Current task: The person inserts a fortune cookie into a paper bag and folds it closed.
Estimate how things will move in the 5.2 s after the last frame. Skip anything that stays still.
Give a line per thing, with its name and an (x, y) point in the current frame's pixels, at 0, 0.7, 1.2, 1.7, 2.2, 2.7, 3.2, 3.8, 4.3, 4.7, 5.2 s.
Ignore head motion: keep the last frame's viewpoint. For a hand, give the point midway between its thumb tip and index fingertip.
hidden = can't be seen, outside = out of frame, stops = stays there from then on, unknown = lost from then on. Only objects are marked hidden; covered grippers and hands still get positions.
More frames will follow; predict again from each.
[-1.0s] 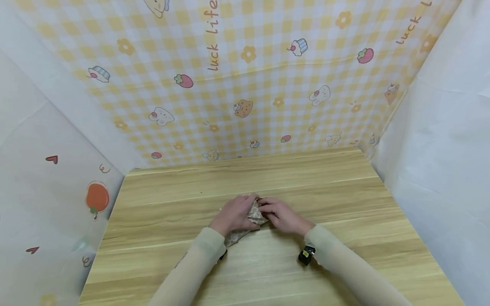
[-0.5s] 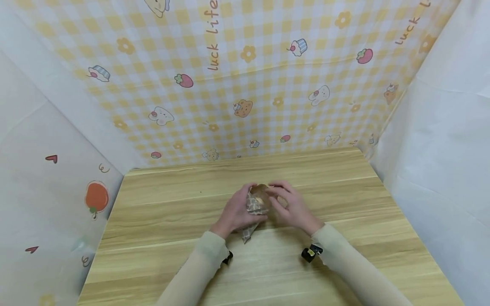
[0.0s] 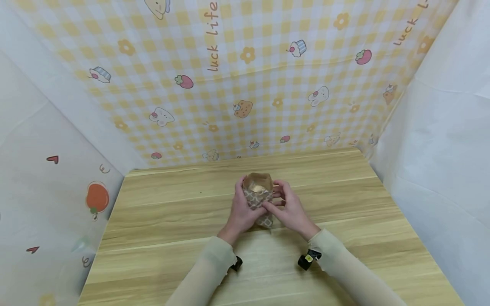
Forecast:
patterned paper bag: (260, 201) (263, 203) (262, 209) (263, 213) (263, 217) (265, 218) (264, 222) (262, 224) stops
left hand: (255, 192) (257, 193) (255, 195) (257, 196) (257, 196) (255, 198) (253, 199) (250, 199) (247, 200) (247, 200) (251, 202)

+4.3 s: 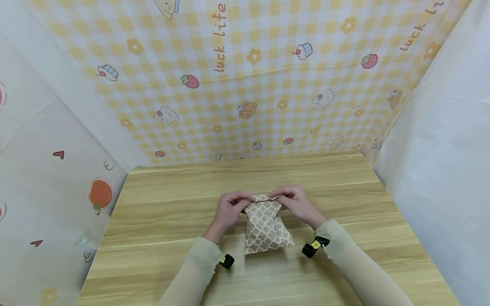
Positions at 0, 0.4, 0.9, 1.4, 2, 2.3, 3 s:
patterned paper bag: (266, 226) (265, 226) (262, 224) (263, 230) (259, 231) stops
right hand: (270, 198) (267, 198) (261, 198) (256, 206) (257, 206) (261, 208) (260, 211)

